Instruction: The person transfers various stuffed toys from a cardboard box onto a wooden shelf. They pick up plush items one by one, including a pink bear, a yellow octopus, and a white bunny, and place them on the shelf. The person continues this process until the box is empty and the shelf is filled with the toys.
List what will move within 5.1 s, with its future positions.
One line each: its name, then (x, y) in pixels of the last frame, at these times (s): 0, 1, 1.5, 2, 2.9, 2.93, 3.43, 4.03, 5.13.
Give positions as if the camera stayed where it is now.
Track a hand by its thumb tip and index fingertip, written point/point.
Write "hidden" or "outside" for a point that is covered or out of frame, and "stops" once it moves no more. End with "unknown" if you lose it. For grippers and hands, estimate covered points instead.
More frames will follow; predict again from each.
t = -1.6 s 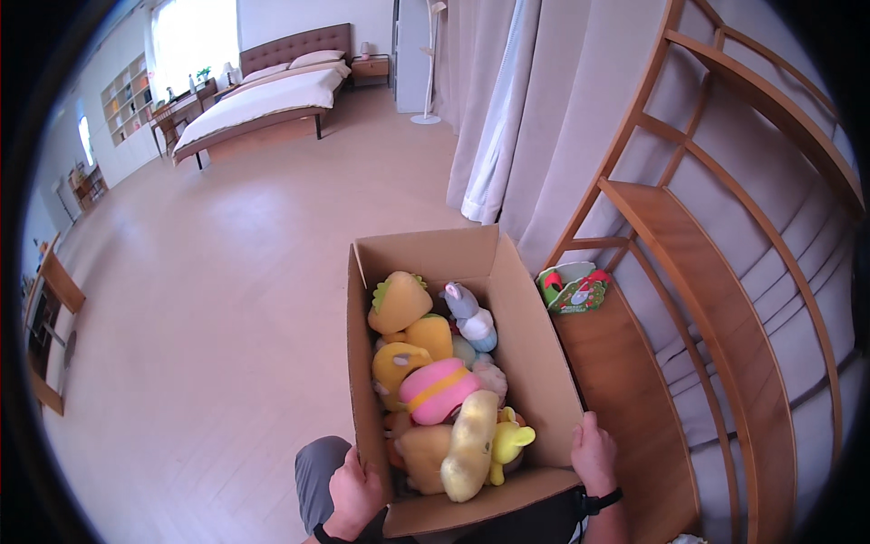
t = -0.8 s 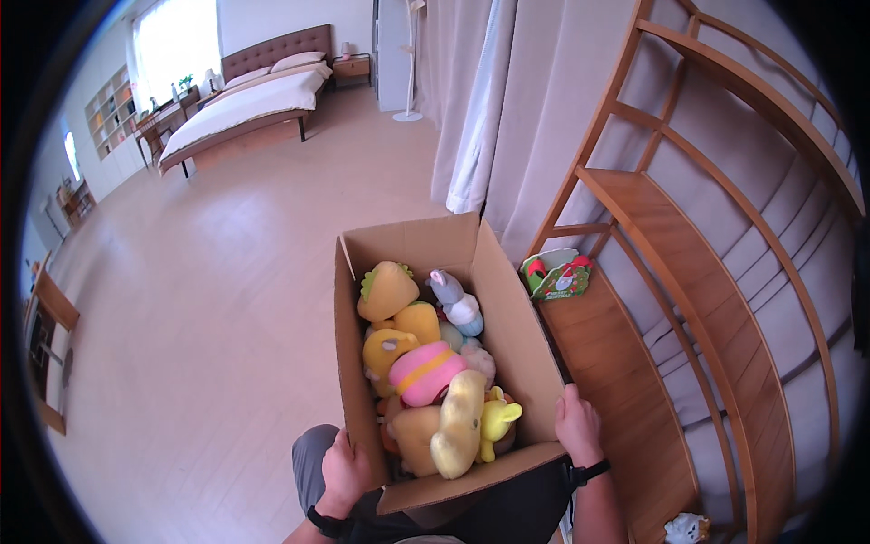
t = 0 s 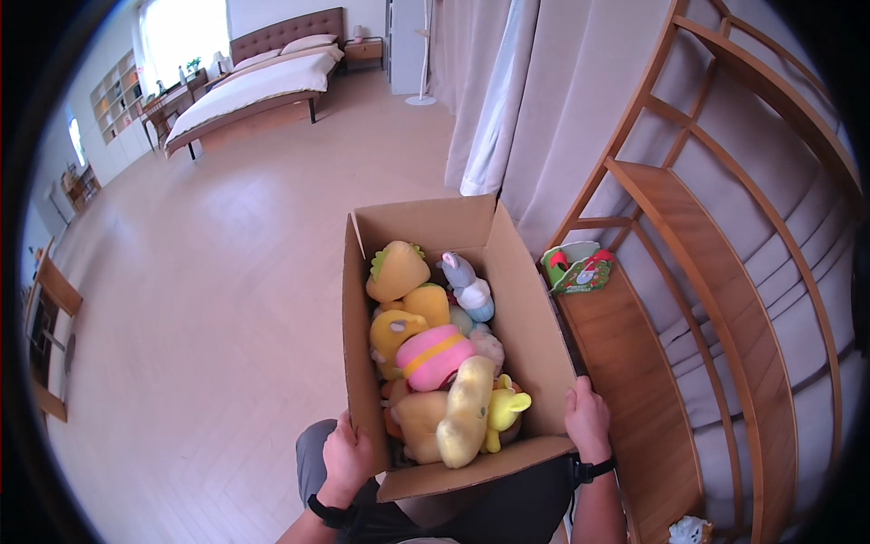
pink bear burger plush: (434, 356) (434, 356) (434, 356) (433, 357) (463, 358) (466, 363) (461, 401) (442, 456) (431, 463)
pale yellow wavy plush: (465, 411) (460, 403) (460, 349) hidden hidden hidden (492, 356) stops
left hand: (361, 428)/(354, 412) (362, 427)/(354, 409) (362, 430)/(356, 410) (363, 429)/(357, 411) (361, 429)/(352, 410) (362, 429)/(353, 410) (365, 424)/(353, 407) (416, 510)/(388, 425) (410, 460)/(399, 424)
right hand: (571, 391)/(579, 389) (439, 436)/(453, 415) (496, 362)/(498, 346) (459, 361)/(456, 339) (510, 350)/(491, 331) (515, 358)/(495, 339) (508, 404)/(494, 382) (494, 474)/(479, 426) (479, 461)/(475, 448)

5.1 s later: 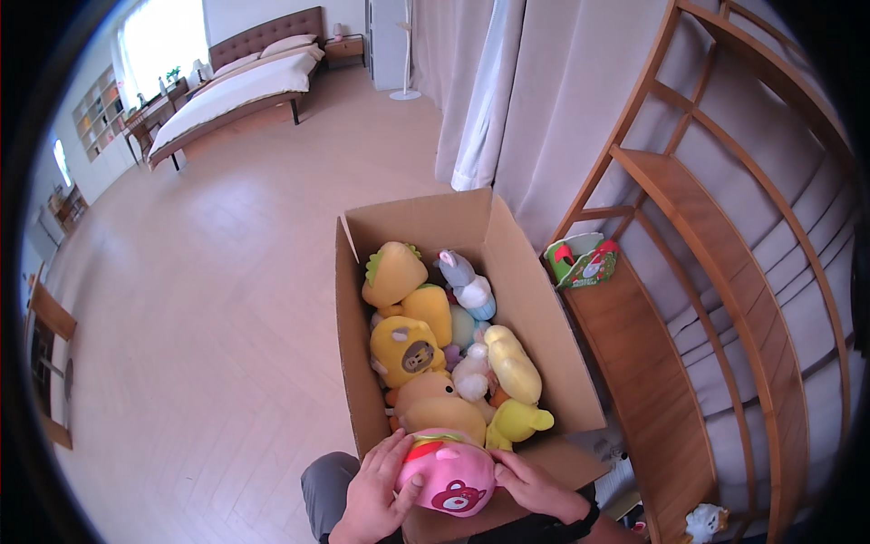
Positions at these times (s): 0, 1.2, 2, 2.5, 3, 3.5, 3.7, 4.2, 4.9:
pink bear burger plush: (446, 475) (412, 449) (409, 449) (408, 449) (411, 450) (410, 450) (406, 451) (408, 446) (667, 370)
pale yellow wavy plush: (511, 364) (465, 377) (481, 305) stops
bright yellow plush with glasses: (515, 424) (515, 424) (515, 424) (506, 437) (479, 359) (462, 353) stops
left hand: (426, 479)/(411, 441) (375, 464)/(362, 422) (375, 464)/(363, 421) (377, 464)/(361, 420) (374, 464)/(363, 421) (375, 461)/(363, 418) (373, 463)/(360, 418) (375, 460)/(361, 419) (369, 473)/(361, 424)
right hand: (497, 471)/(490, 456) (533, 398)/(524, 365) (512, 393)/(521, 379) (512, 435)/(515, 411) (516, 363)/(522, 347) (477, 394)/(485, 384) (412, 437)/(429, 404) (408, 446)/(422, 396) (646, 380)/(678, 314)

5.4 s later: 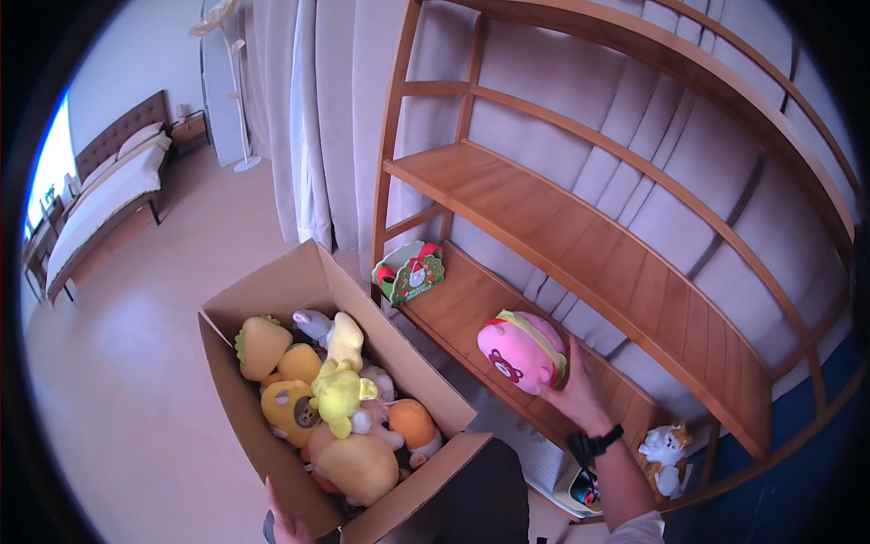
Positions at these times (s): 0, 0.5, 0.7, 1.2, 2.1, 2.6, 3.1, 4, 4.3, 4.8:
pink bear burger plush: (522, 351) (503, 317) (485, 294) (492, 292) (476, 248) (481, 250) (464, 250) stops
round beige animal plush: (356, 464) (356, 464) (356, 464) (356, 464) (356, 464) (356, 464) (356, 464) (355, 457) (402, 375) (517, 361)
right hand: (538, 389)/(574, 337) (513, 347)/(541, 321) (497, 325)/(523, 298) (505, 312)/(524, 275) (473, 275)/(498, 251) (494, 275)/(507, 246) (454, 293)/(463, 259) (381, 448)/(366, 421) (454, 392)/(454, 359) (555, 393)/(555, 371)

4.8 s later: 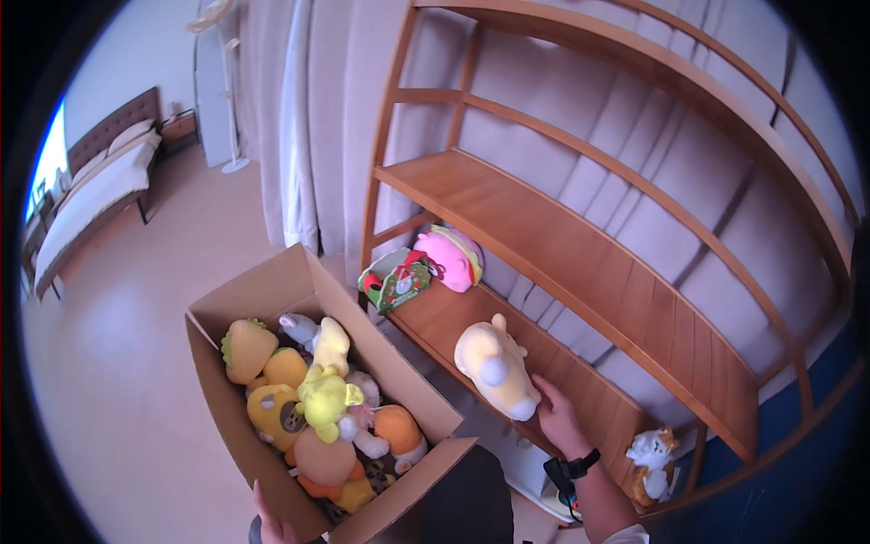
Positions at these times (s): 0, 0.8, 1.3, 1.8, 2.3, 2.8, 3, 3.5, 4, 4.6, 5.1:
bright yellow plush with glasses: (326, 400) (326, 400) (326, 400) (326, 400) (326, 400) (326, 400) (326, 400) (326, 400) (319, 402) (318, 380) (337, 484)
round beige animal plush: (496, 367) (453, 369) (498, 344) (506, 344) (506, 307) stops
right hand: (535, 398)/(535, 377) (483, 390)/(477, 384) (516, 378)/(541, 350) (521, 372)/(541, 354) (521, 330)/(539, 317) (520, 329)/(537, 321) (521, 330)/(538, 323) (504, 341)/(527, 318) (334, 422)/(329, 374) (355, 358)/(331, 375) (371, 453)/(356, 464)

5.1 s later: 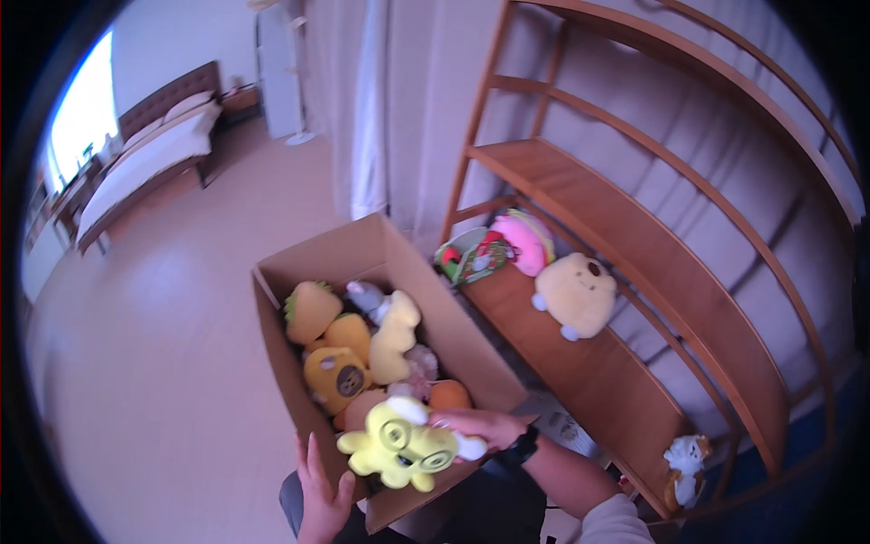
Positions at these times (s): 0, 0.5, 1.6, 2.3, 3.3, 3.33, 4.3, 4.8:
pale yellow wavy plush: (393, 337) (393, 337) (393, 337) (393, 337) (393, 337) (393, 337) (399, 341) (431, 316)
bright yellow plush with glasses: (404, 445) (379, 444) (635, 347) stops
left hand: (343, 475)/(312, 436) (360, 464)/(351, 447) (358, 455)/(353, 440) (355, 455)/(352, 442) (353, 458)/(350, 446) (352, 459)/(350, 447) (311, 471)/(291, 448) (312, 463)/(296, 433)
right hand: (442, 418)/(423, 428) (410, 445)/(396, 437) (642, 357)/(643, 358) (640, 354)/(644, 352) (535, 356)/(540, 335) (506, 349)/(508, 327) (388, 374)/(395, 375) (483, 351)/(482, 335)

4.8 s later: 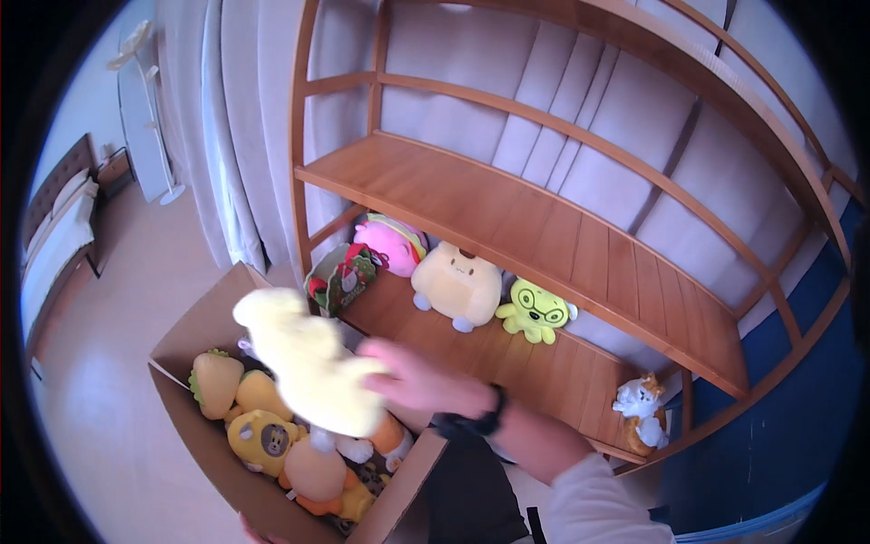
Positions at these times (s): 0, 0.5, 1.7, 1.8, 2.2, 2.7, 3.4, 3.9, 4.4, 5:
pale yellow wavy plush: (310, 360) (534, 372) (630, 360) (639, 363) (622, 358) (624, 359) (619, 354) (625, 357) (554, 447) (554, 447)
left hand: (271, 538)/(244, 515) (280, 543)/(260, 515) (277, 539)/(265, 517) (275, 536)/(265, 514) (273, 537)/(264, 518) (275, 535)/(266, 515) (270, 538)/(265, 521) (282, 539)/(274, 520) stops
right hand: (366, 385)/(360, 367) (566, 422)/(563, 411) (671, 368)/(678, 356) (677, 369)/(686, 359) (666, 367)/(676, 358) (667, 373)/(674, 361) (645, 361)/(662, 342) (654, 363)/(664, 331) (331, 410)/(335, 396) (314, 434)/(319, 425)

